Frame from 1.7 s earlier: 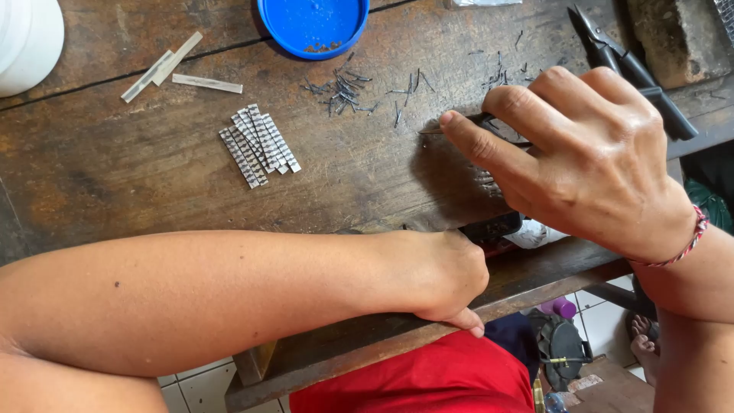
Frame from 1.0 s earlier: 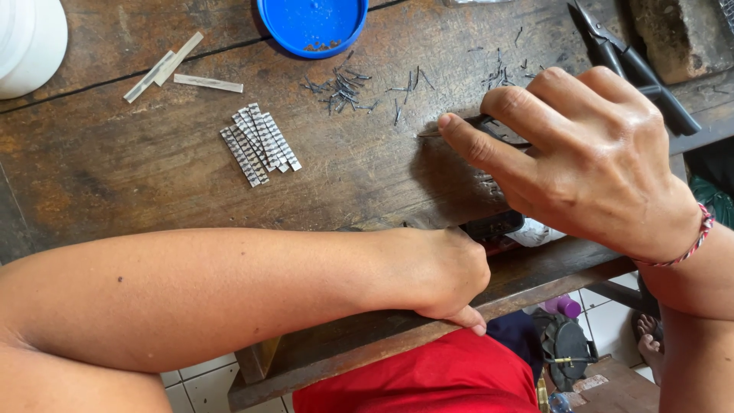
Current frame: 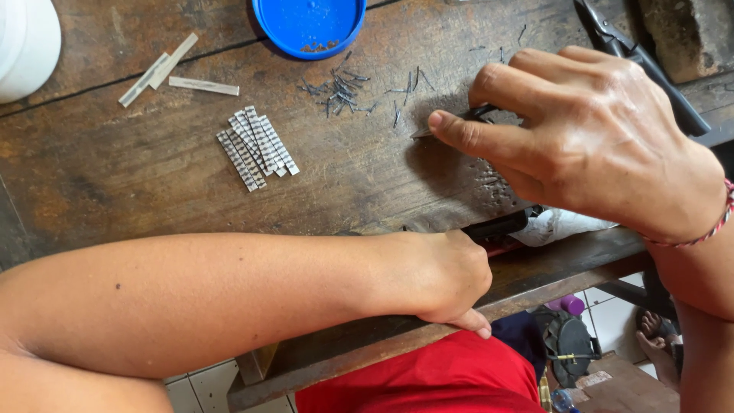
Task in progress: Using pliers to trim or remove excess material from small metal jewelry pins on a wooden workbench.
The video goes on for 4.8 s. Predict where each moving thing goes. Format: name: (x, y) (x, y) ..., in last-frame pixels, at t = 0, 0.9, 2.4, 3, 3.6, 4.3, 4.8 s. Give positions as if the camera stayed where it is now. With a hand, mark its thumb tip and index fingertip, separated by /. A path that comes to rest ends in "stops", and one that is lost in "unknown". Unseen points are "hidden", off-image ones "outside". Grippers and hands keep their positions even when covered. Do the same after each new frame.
dark metal tweezers: (482, 112) (482, 119) (656, 178) (631, 184) (619, 192) (609, 188) (611, 185)
left hand: (492, 339)/(445, 289) (494, 337)/(450, 287) (347, 106)/(363, 101) (374, 179)/(411, 135) (380, 181)/(423, 138) outside outside
right hand: (481, 119)/(439, 116) (507, 116)/(441, 117) (627, 177)/(563, 158) (614, 180)/(555, 167) (601, 181)/(550, 172) (591, 169)/(548, 165) (592, 173)/(552, 166)

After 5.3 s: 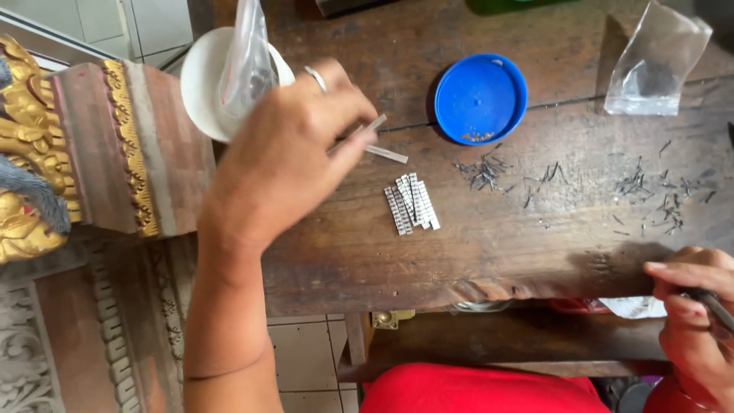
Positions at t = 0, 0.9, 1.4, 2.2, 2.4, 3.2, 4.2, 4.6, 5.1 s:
dark metal tweezers: (709, 303) outside (675, 295) (643, 342) outside (622, 319) (660, 260) (631, 253) (629, 252)
thin flat metal strip: (387, 154) (418, 163) (667, 243) (613, 327) (548, 307) (591, 304) (571, 222) (562, 237) (564, 236)
left hand: (370, 128)/(369, 122) (416, 174)/(402, 168) (618, 258)/(621, 238) (605, 346)/(600, 349) (514, 326)/(518, 335) (608, 325)/(603, 330) (561, 218)/(559, 227) (559, 230)/(555, 234) (557, 224)/(555, 235)
right hand: (685, 274)/(650, 269) (732, 280)/outside (673, 299)/(668, 270) (633, 339)/(618, 321) outside (637, 329)/(621, 291) (711, 267)/(611, 244) (687, 258)/(585, 240) (673, 252)/(580, 238)

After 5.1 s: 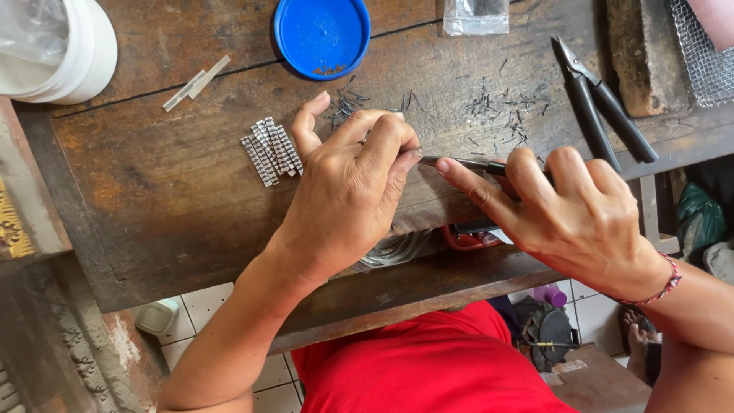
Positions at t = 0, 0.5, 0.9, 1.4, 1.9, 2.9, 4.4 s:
dark metal tweezers: (482, 166) (520, 151) (508, 136) (492, 147) (490, 154) (482, 149) (469, 155)
thin flat metal strip: (417, 156) (404, 82) (415, 98) (423, 111) (428, 119) (424, 114) (416, 126)
left hand: (409, 145)/(408, 155) (404, 101)/(405, 89) (418, 116)/(414, 105) (408, 119)/(425, 103) (423, 120)/(432, 108) (431, 130)/(421, 121) (420, 133)/(420, 132)
right hand: (518, 160)/(439, 159) (517, 158)/(494, 116) (503, 144)/(485, 99) (488, 158)/(471, 113) (491, 166)/(469, 121) (495, 151)/(470, 116) (499, 158)/(462, 128)

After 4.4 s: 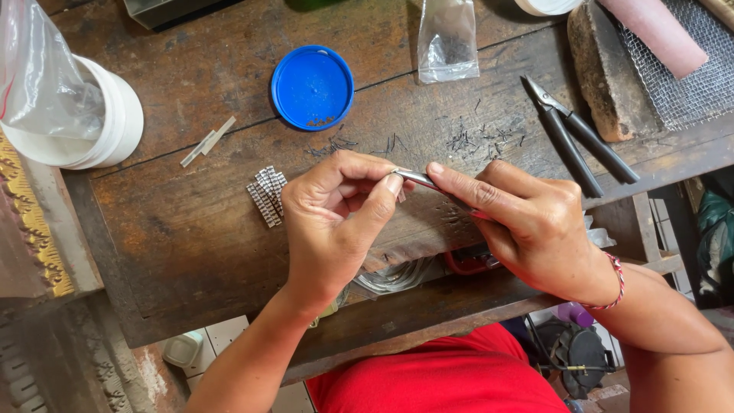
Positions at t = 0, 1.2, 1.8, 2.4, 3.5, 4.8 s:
dark metal tweezers: (450, 193) (458, 193) (588, 108) (468, 159) (493, 131) (483, 243)
thin flat metal strip: (396, 172) (404, 170) (319, 166) (202, 181) (295, 189) (419, 233)
left hand: (396, 181)/(396, 181) (402, 180)/(404, 175) (306, 176)/(304, 172) (187, 184)/(193, 182) (280, 188)/(291, 196) (419, 251)/(415, 257)
right hand: (479, 193)/(439, 171) (487, 192)/(446, 167) (579, 117)/(600, 72) (507, 174)/(434, 147) (515, 140)/(450, 122) (480, 257)/(447, 218)

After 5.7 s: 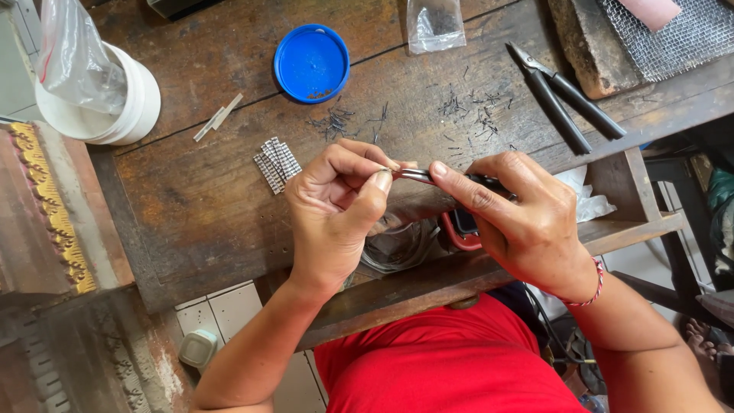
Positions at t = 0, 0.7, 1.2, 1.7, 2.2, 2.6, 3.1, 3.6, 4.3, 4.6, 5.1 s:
dark metal tweezers: (464, 180) (455, 178) (444, 182) (439, 183) (440, 183) (452, 186) (448, 188) (433, 186) (459, 213) (455, 191) (438, 182)
thin flat metal strip: (393, 173) (385, 165) (389, 170) (388, 169) (399, 172) (415, 192) (409, 185) (401, 181) (426, 208) (411, 177) (408, 175)
left hand: (385, 175)/(378, 182) (384, 171)/(379, 181) (389, 176)/(382, 183) (386, 174)/(382, 181) (393, 181)/(393, 189) (405, 182)/(404, 180) (404, 184)/(404, 181) (385, 172)/(387, 170) (408, 198)/(411, 187) (395, 175)/(397, 170) (393, 170)/(392, 166)
right hand: (486, 182)/(438, 170) (468, 187)/(450, 161) (463, 190)/(435, 165) (478, 187)/(432, 167) (471, 184)/(433, 168) (490, 190)/(452, 175) (485, 193)/(444, 175) (453, 199)/(430, 168) (458, 234)/(431, 195) (461, 196)/(438, 166) (464, 186)/(432, 163)

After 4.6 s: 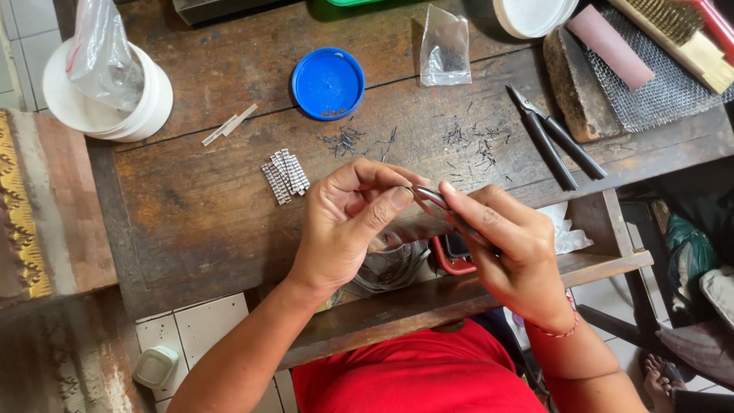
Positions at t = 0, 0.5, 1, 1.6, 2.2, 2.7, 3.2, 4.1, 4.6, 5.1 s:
dark metal tweezers: (456, 215) (442, 205) (448, 204) (447, 204) (480, 139) (467, 153) (452, 170) (487, 162) (473, 159) (468, 160)
thin flat metal strip: (419, 198) (415, 196) (415, 190) (406, 185) (369, 152) (368, 158) (392, 172) (412, 130) (427, 135) (424, 140)
left hand: (406, 195)/(407, 190) (403, 190)/(402, 186) (412, 190)/(410, 183) (407, 196)/(407, 194) (369, 165)/(369, 164) (360, 166)/(367, 164) (382, 174)/(390, 172) (407, 129)/(405, 125) (426, 140)/(422, 137) (425, 144)/(417, 144)
right hand: (462, 220)/(444, 190) (465, 211)/(437, 187) (451, 211)/(438, 177) (468, 208)/(432, 180) (500, 140)/(473, 114) (503, 132)/(430, 151) (454, 166)/(414, 160) (484, 167)/(467, 135) (471, 166)/(457, 134) (478, 162)/(456, 136)

